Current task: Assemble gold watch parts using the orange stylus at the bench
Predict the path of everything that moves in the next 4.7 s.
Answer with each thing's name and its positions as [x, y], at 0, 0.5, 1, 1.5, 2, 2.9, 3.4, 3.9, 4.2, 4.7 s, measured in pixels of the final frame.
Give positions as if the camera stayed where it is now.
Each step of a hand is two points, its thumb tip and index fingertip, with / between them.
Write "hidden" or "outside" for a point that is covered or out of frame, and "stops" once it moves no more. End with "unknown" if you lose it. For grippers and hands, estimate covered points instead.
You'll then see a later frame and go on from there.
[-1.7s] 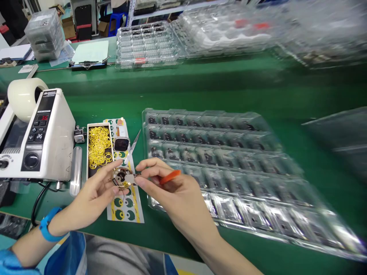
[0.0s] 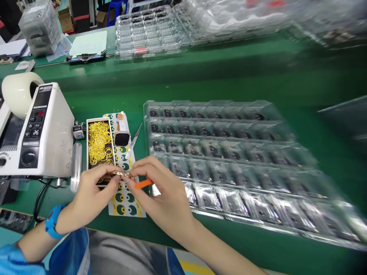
gold watch case: [121, 175] [120, 175] [119, 178] [119, 179] [114, 181] [118, 182] [122, 183] [127, 184] [130, 185] [132, 188]
orange stylus: [143, 184] [152, 206] [146, 201] [145, 199] [164, 197] [162, 199] [162, 193] [161, 186] stops
left hand: [118, 177]/[126, 178] [127, 178]/[123, 167] [123, 182]/[127, 172] [121, 182]/[127, 172] [129, 180]/[117, 178] [113, 176]/[124, 170] [22, 198]/[50, 190] [36, 196]/[42, 209] [125, 188]/[119, 204] [126, 186]/[117, 203]
right hand: [128, 173]/[130, 181] [130, 181]/[126, 181] [130, 181]/[124, 179] [127, 177]/[124, 178] [137, 176]/[131, 178] [130, 178]/[136, 200] unknown

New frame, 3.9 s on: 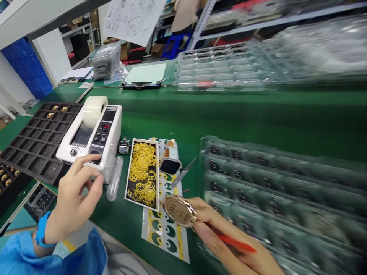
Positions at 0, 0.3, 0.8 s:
gold watch case: [183, 208] [189, 210] [189, 214]
left hand: [97, 182]/[102, 193] [184, 209]/[173, 222] [183, 209]/[169, 221]

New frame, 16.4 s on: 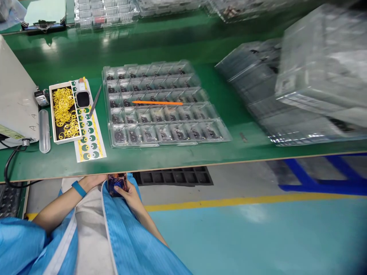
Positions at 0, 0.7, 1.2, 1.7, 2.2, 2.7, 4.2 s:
left hand: [113, 157]/[117, 156] [115, 166]/[118, 167] [110, 159]/[116, 160] [109, 158]/[115, 159] unknown
right hand: [114, 184]/[113, 180] [115, 186]/[114, 180] [122, 178]/[115, 177] [121, 178]/[115, 177] [120, 179]/[115, 179] [122, 177]/[118, 178] [120, 176]/[118, 175]

